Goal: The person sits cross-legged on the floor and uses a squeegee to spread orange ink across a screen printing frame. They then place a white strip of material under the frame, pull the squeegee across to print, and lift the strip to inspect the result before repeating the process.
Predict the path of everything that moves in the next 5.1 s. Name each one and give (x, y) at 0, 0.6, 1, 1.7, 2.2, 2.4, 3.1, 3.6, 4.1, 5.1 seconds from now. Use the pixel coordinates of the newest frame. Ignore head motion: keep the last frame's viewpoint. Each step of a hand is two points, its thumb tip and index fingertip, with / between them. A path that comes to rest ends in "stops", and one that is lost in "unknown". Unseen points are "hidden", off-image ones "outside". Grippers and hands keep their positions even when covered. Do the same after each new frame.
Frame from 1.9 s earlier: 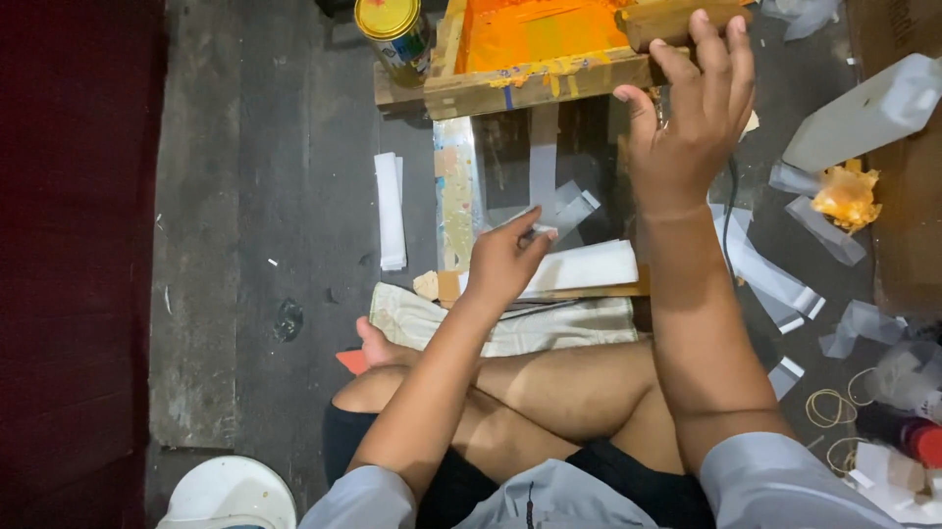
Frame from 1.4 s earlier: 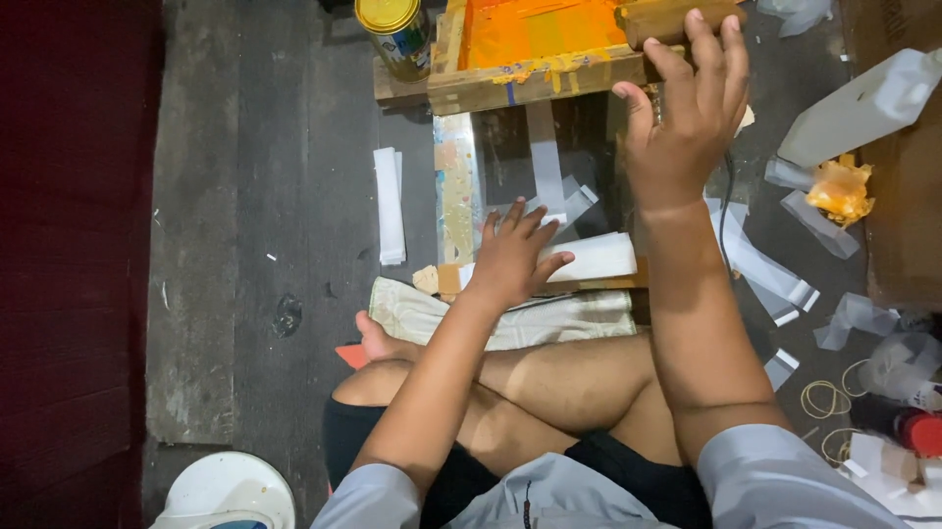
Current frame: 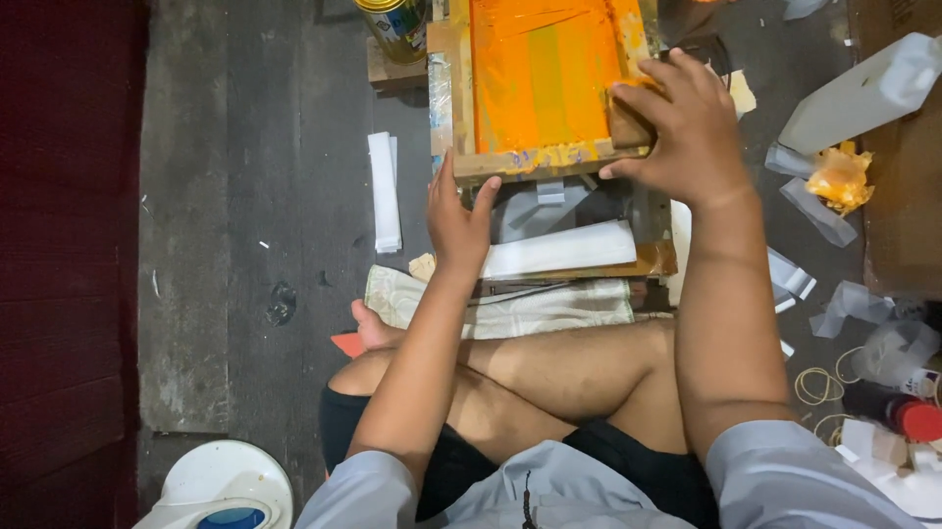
ink-stained wooden squeegee: (643, 112) (627, 142) (628, 146) (627, 148) (626, 147) (629, 145) (629, 155) (581, 140) (549, 107) (551, 105)
left hand: (493, 179)/(452, 150) (483, 202)/(465, 187) (474, 196)/(466, 182) (470, 203)/(468, 200) (473, 206)/(466, 191) (473, 203)/(464, 189) (450, 183)/(454, 189) (455, 178)/(457, 183) (457, 180)/(457, 180) (464, 184)/(462, 179)
right hand: (606, 176)/(617, 88) (600, 209)/(587, 125) (602, 207)/(594, 120) (599, 207)/(591, 125) (598, 208)/(589, 123) (601, 207)/(590, 120) (604, 205)/(588, 140) (563, 140)/(560, 122) (542, 123)/(537, 114) (535, 115)/(529, 101)

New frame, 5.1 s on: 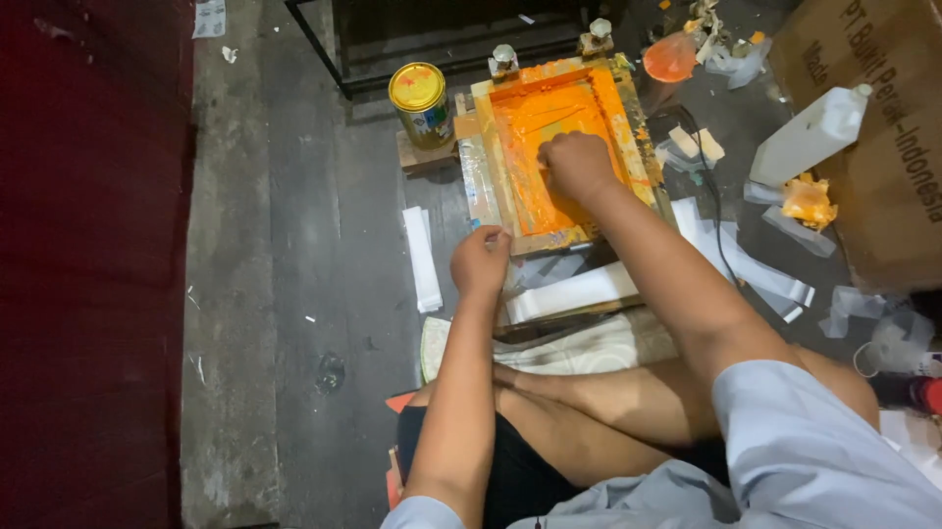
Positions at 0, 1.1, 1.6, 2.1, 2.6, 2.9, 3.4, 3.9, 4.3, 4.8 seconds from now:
ink-stained wooden squeegee: (567, 165) (584, 199) (558, 144) (573, 216) (565, 183) (554, 136) (577, 210) (569, 192) (547, 154) (580, 218)
right hand: (555, 174)/(548, 164) (562, 198)/(566, 189) (540, 162)/(534, 147) (559, 223)/(561, 212) (552, 187)/(555, 180) (544, 151)/(550, 142) (557, 215)/(561, 215) (557, 201)/(564, 203) (534, 159)/(533, 161) (568, 233)/(567, 229)

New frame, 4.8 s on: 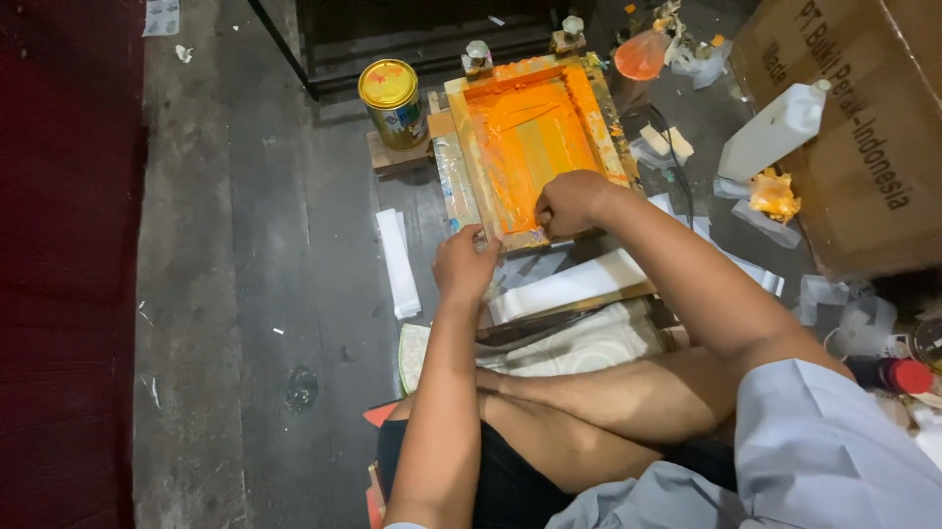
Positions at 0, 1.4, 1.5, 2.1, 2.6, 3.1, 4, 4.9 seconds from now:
ink-stained wooden squeegee: (565, 215) (557, 220) (554, 215) (530, 147) (564, 211) (546, 143) (572, 211) (553, 198)
right hand: (554, 230)/(553, 226) (531, 234)/(536, 222) (532, 221)/(531, 210) (516, 166)/(504, 136) (545, 222)/(551, 213) (527, 151)/(528, 149) (552, 223)/(554, 217) (534, 199)/(532, 196)

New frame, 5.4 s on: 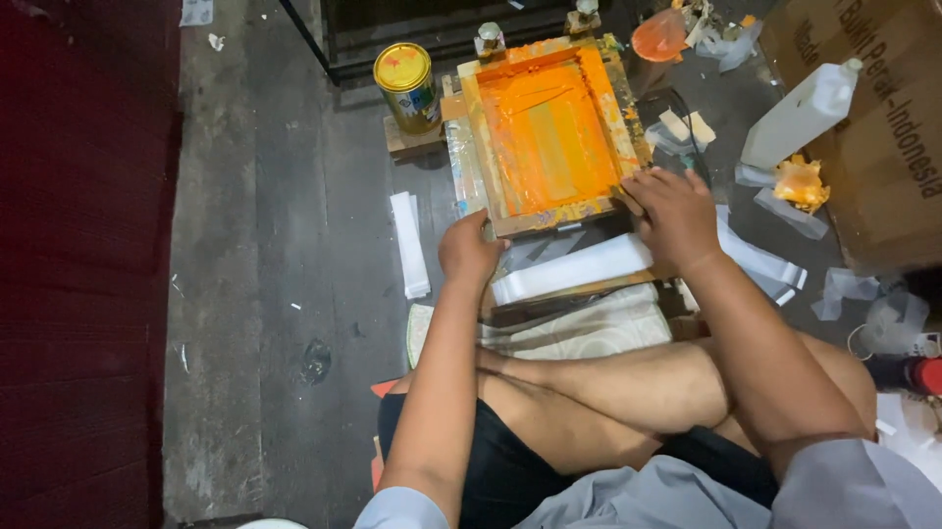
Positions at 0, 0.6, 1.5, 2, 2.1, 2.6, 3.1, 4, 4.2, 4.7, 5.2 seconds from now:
wooden screen printing frame with orange ink: (549, 137) (549, 134) (550, 107) (557, 96) (556, 98) (560, 103) (554, 127) (562, 133) stops
ink-stained wooden squeegee: (648, 193) (651, 176) (667, 128) (675, 103) (675, 106) (672, 120) (654, 166) stops
translucent white strip: hidden hidden (571, 209) (571, 198) (567, 198) (572, 202) (569, 201) (596, 196) (608, 191) (563, 183) (564, 182)
left hand: (508, 244)/(487, 214) (507, 242)/(490, 218) (521, 235)/(511, 225) (576, 235)/(570, 209) (562, 238)/(564, 224) (526, 235)/(541, 229) (492, 223)/(485, 220) (542, 224)/(531, 219) (532, 221)/(522, 215) (495, 207)/(484, 205) (498, 207)/(487, 205)
right hand: (643, 218)/(626, 181) (636, 217)/(628, 171) (645, 174)/(664, 128) (650, 153)/(678, 102) (650, 153)/(674, 106) (650, 169)/(664, 126) (635, 210)/(630, 164) (573, 209)/(575, 199) (590, 192)/(596, 187) (631, 160)/(630, 158) (633, 158)/(634, 148)

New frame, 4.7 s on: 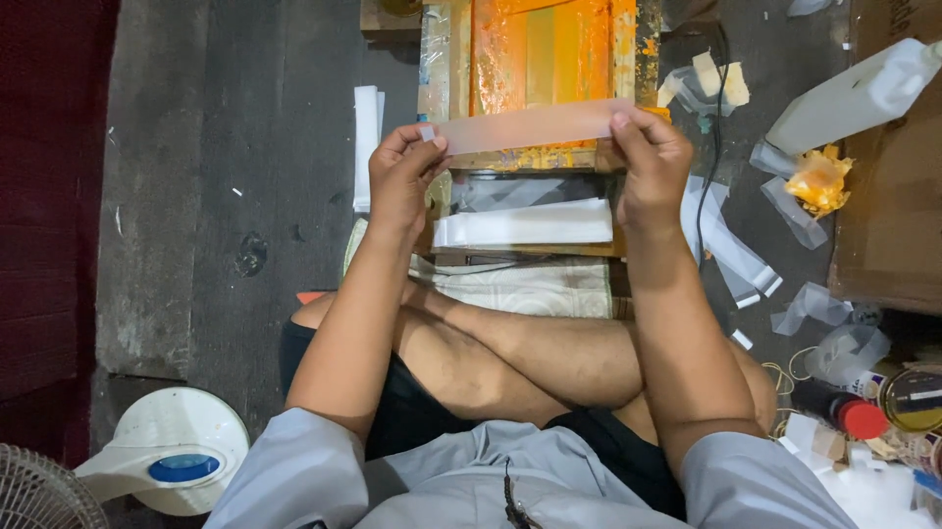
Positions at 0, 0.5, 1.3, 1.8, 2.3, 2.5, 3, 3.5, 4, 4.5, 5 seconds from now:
translucent white strip: (527, 126) (528, 126) (530, 124) (533, 125) (528, 125) (524, 126) (484, 138) (475, 185) (474, 187) (473, 183) (498, 178)
left hand: (442, 138)/(434, 132) (447, 138)/(439, 132) (438, 143)/(442, 129) (436, 131)/(441, 120) (443, 139)/(436, 119) (438, 135)/(418, 114) (469, 152)/(465, 98) (518, 174)/(512, 119) (498, 164)/(510, 120) stops
right hand: (615, 116)/(615, 113) (616, 115)/(623, 102) (633, 118)/(626, 110) (629, 114)/(627, 112) (608, 123)/(627, 93) (613, 121)/(612, 115) (580, 135)/(579, 129) (510, 178)/(511, 177) (510, 180)/(513, 178) (550, 165)/(555, 161) (584, 159)/(591, 155)

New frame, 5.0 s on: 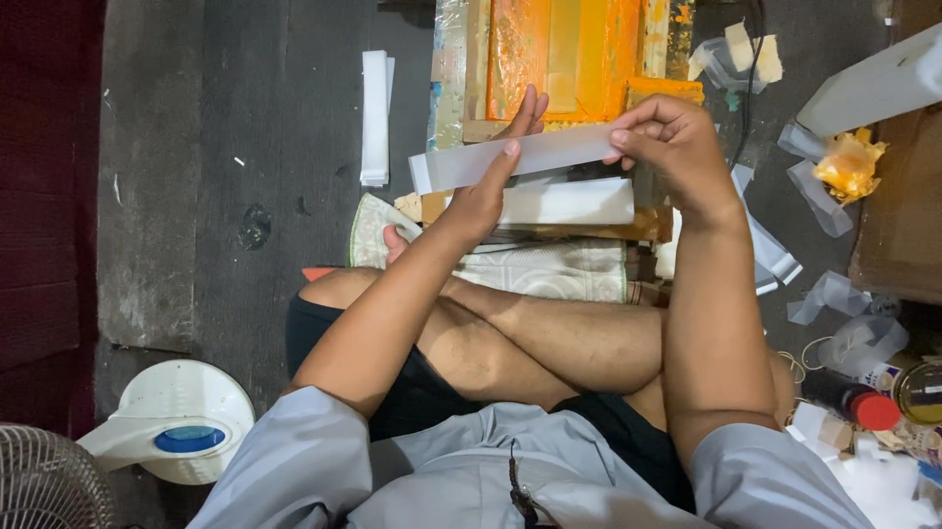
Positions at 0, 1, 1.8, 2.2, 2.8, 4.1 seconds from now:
translucent white strip: (518, 154) (577, 121) (603, 156) (607, 144) (587, 116) (568, 114)
left hand: (516, 138)/(529, 88) (499, 120)/(517, 109) (531, 148)/(535, 167) (529, 144)/(539, 150) (505, 126)/(514, 137) (477, 121)/(477, 116)
right hand: (610, 136)/(618, 131) (683, 103)/(678, 103) (531, 151)/(520, 109) (562, 131)/(539, 103) (648, 91)/(629, 62) (668, 89)/(668, 82)

